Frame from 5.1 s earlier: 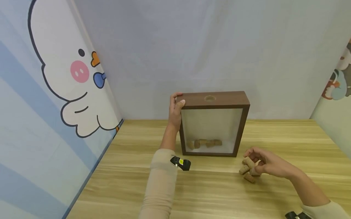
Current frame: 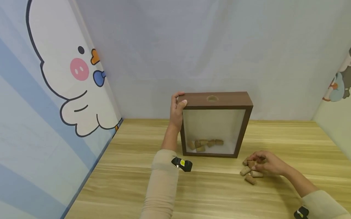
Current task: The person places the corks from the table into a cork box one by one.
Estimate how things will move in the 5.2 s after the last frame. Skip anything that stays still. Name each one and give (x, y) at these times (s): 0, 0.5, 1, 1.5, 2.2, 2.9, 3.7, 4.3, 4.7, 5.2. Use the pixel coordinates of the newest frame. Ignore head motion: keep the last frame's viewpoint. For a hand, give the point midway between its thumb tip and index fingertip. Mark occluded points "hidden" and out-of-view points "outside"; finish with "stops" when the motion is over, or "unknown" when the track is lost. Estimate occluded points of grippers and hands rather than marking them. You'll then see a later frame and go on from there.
brown cork: (251, 164) (256, 159) (246, 149) (238, 132) (231, 105) (218, 93) hidden hidden hidden hidden
right hand: (244, 160) (249, 156) (239, 147) (231, 131) (225, 106) (212, 94) (233, 120) (242, 144) (243, 151) (241, 154)

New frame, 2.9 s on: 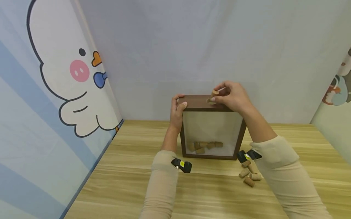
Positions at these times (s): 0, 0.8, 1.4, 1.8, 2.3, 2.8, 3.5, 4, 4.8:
brown cork: (246, 164) (246, 164) (246, 164) (246, 164) (246, 162) (245, 162) (243, 148) (233, 133) (215, 96)
right hand: (210, 96) (231, 123) (241, 147) (242, 155) (240, 157) (239, 158) (235, 146) (226, 132) (210, 97)

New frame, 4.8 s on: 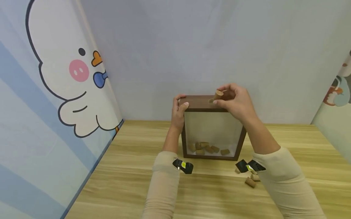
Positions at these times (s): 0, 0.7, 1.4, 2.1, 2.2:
right hand: (212, 98) (217, 104) (231, 141) (239, 163) (238, 164)

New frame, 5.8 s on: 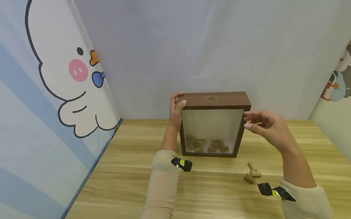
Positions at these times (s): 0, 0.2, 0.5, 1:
right hand: (240, 120) (248, 133) (253, 144) (251, 157)

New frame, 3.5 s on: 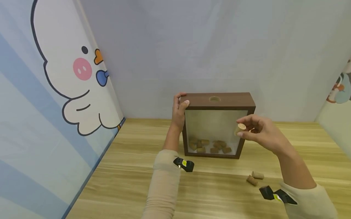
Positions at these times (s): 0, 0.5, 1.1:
light tan cork: (240, 129) (234, 106) (216, 95)
right hand: (232, 128) (226, 106) (211, 95)

